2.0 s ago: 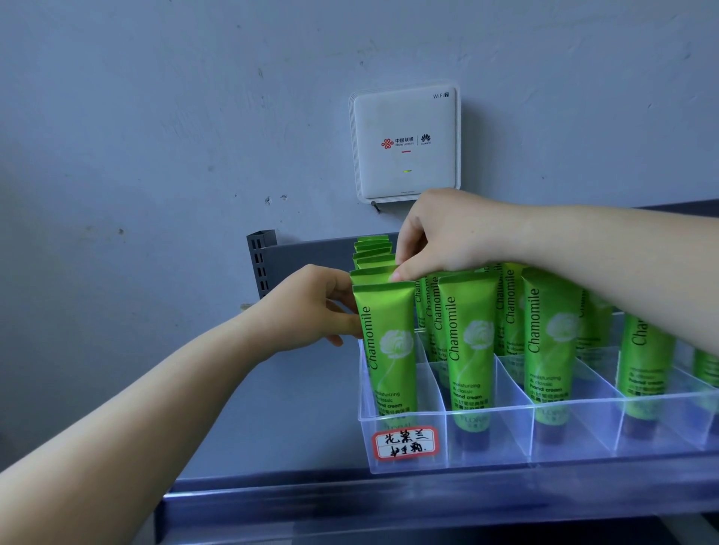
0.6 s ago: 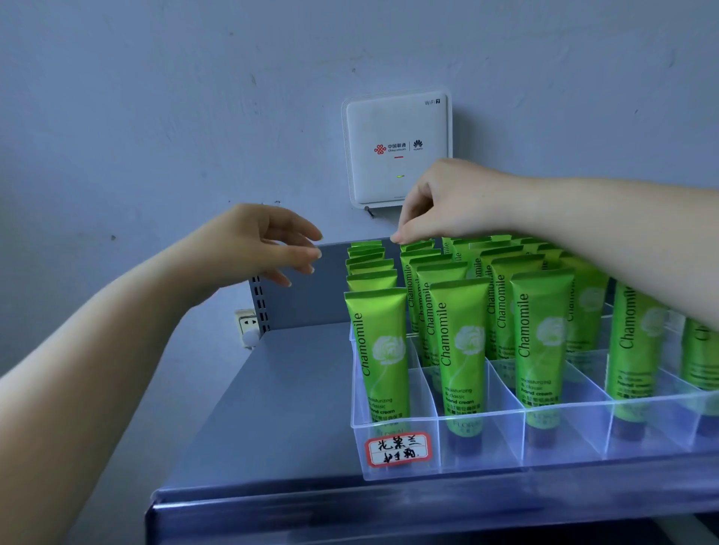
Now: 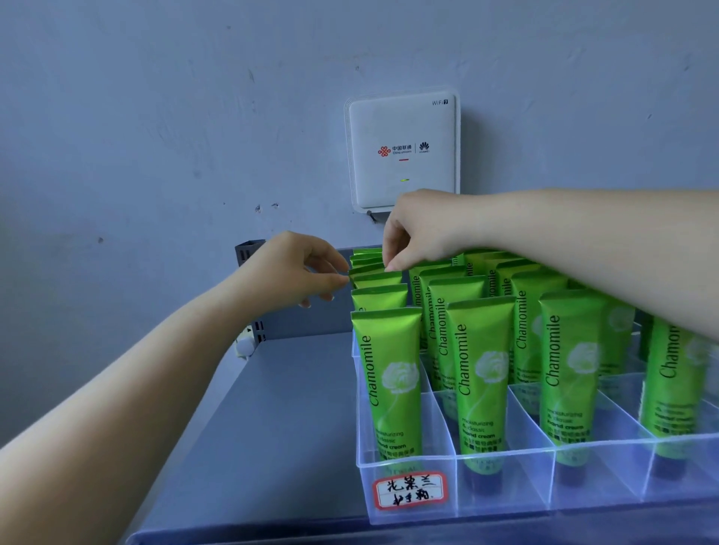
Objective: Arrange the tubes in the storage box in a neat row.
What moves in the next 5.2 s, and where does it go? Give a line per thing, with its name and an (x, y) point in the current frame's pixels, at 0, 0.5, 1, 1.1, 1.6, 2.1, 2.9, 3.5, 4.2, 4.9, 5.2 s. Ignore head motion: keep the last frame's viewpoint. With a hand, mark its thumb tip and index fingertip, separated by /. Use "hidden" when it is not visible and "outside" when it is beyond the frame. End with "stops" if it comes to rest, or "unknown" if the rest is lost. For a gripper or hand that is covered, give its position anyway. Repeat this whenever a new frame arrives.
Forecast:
left hand: (349, 277)/(352, 275) (353, 286)/(361, 281) (353, 284)/(365, 274) (351, 283)/(364, 274) (350, 283)/(361, 283) (351, 286)/(360, 279) (335, 248)/(340, 251) (345, 270)/(354, 268) (343, 273)/(360, 267) (338, 276)/(361, 266) (334, 284)/(358, 264)
right hand: (381, 269)/(390, 266) (381, 268)/(382, 265) (386, 268)/(390, 266) (386, 269)/(389, 266) (385, 269)/(387, 266) (384, 270)/(388, 267) (394, 240)/(395, 237) (381, 253)/(383, 253) stops

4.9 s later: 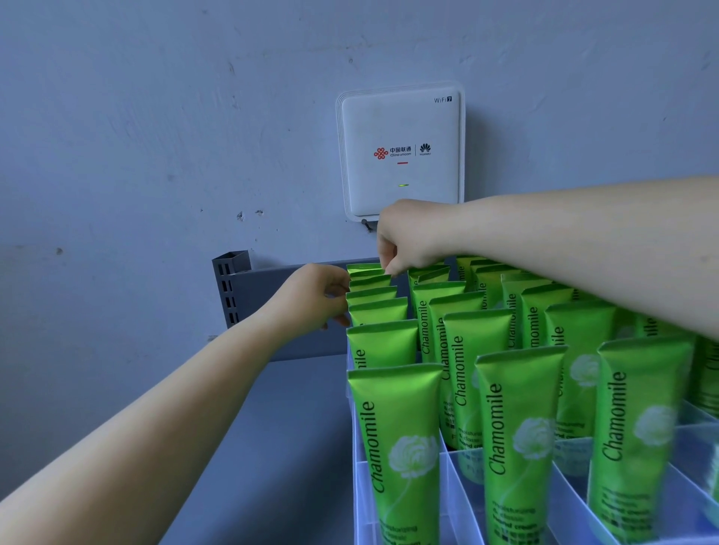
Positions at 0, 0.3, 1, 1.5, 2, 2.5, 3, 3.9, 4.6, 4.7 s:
left hand: (330, 296)/(357, 286) (326, 306)/(352, 281) (346, 261)/(348, 252) (346, 272)/(358, 266) (335, 280)/(342, 267) (384, 227)/(392, 221) (424, 279)/(430, 273) (420, 270)/(422, 267) (438, 247)/(441, 250) (439, 260)/(442, 263)
right hand: (382, 271)/(384, 268) (381, 273)/(382, 269) (427, 240)/(426, 239) (428, 255)/(429, 252) (447, 251)/(446, 247) (442, 275)/(431, 267) (431, 268)/(432, 260) (440, 273)/(439, 265) (488, 259)/(487, 256) (488, 271)/(488, 264)

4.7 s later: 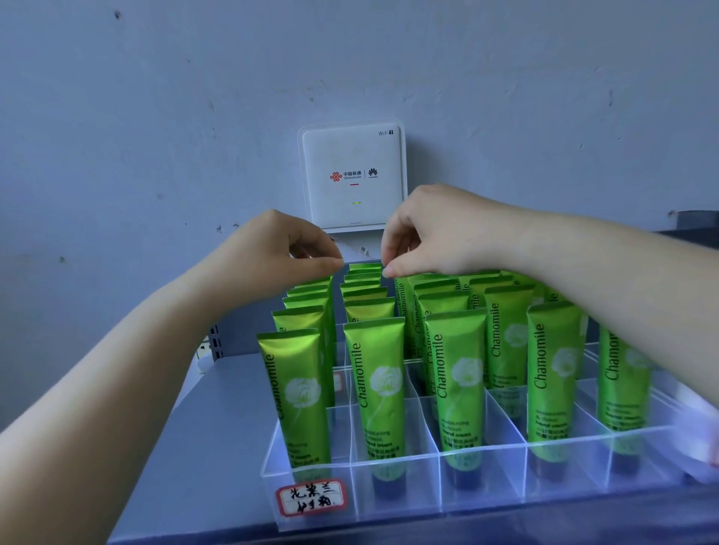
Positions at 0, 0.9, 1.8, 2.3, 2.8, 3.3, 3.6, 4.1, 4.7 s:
left hand: (342, 263)/(344, 265) (354, 291)/(355, 291) (351, 292)/(353, 291) (346, 283)/(349, 283) (362, 295)/(354, 299) (354, 300)/(347, 302) (353, 301)/(347, 304) (349, 294)/(347, 298) (369, 328)/(356, 331)
right hand: (377, 271)/(380, 266) (373, 288)/(378, 286) (372, 288)/(376, 286) (369, 287)/(376, 285) (371, 299)/(388, 299) (369, 301)/(375, 301) (369, 302)/(375, 302) (369, 296)/(377, 294) (378, 329)/(393, 328)

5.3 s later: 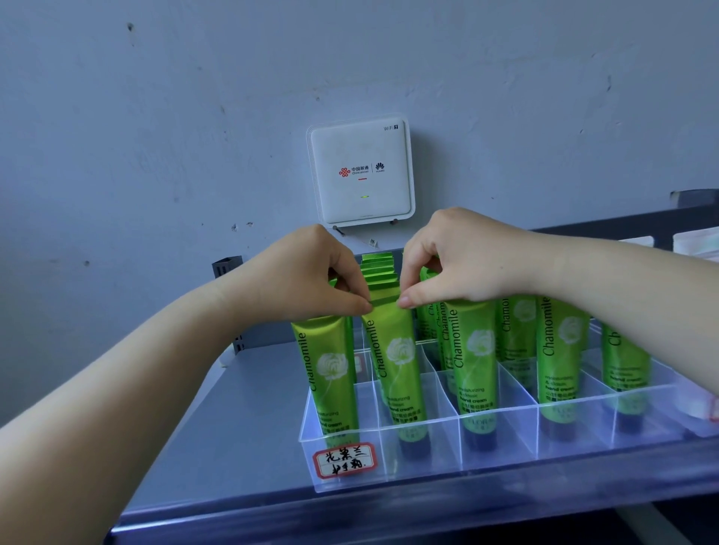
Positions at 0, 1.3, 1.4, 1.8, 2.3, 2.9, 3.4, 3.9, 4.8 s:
left hand: (375, 307)/(374, 310) (369, 245)/(364, 264) (374, 242)/(371, 258) (427, 238)/(432, 244) (457, 268)/(454, 271) (419, 235)/(419, 238) (418, 251)/(413, 251) (417, 259)/(413, 260) (417, 261)/(408, 263)
right hand: (384, 303)/(403, 302) (404, 265)/(418, 269) (419, 255)/(430, 262) (514, 256)/(526, 263) (512, 281)/(519, 285) (470, 229)/(479, 235) (439, 244)/(439, 242) (434, 256)/(439, 251) (433, 255)/(433, 254)

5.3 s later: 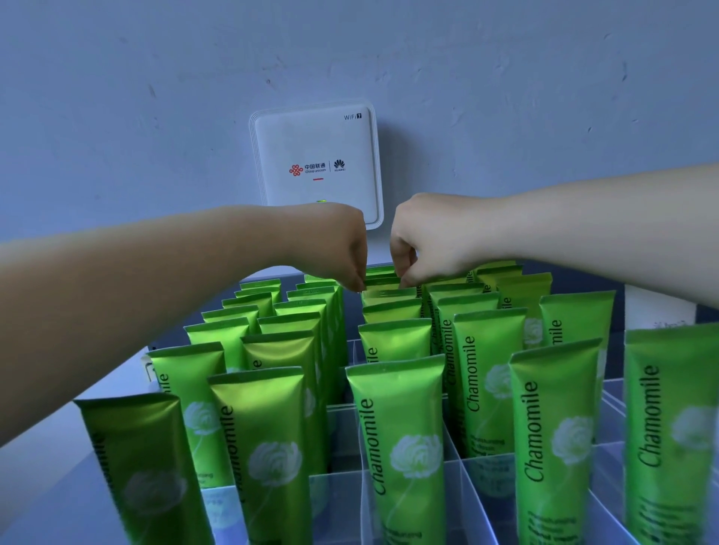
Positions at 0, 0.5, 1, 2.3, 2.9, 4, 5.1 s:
green chamomile hand cream tube: (555, 455) (555, 455) (555, 455) (555, 455) (555, 455) (531, 459) (519, 470)
left hand: (372, 280)/(363, 281) (376, 282)/(374, 282) (376, 281)/(369, 284) (370, 248)/(354, 258) (425, 251)/(421, 259) (515, 375)/(496, 366) (509, 377)/(491, 382)
right hand: (390, 278)/(396, 276) (397, 281)/(403, 278) (395, 281)/(398, 279) (396, 226)/(407, 229) (484, 229)/(483, 238) (542, 376)/(605, 364) (529, 380)/(555, 366)

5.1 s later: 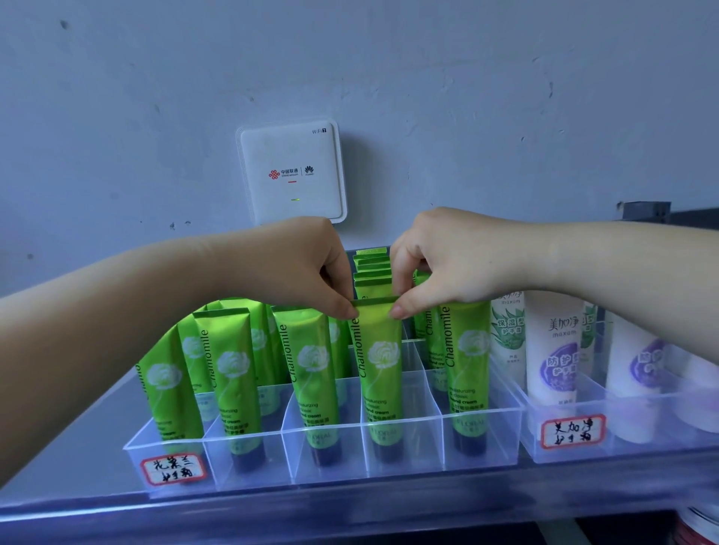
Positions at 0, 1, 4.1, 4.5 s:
green chamomile hand cream tube: (382, 373) (385, 372) (402, 397) (402, 397)
left hand: (367, 314)/(353, 315) (371, 315)/(353, 316) (367, 258)/(363, 258) (370, 256)/(366, 258)

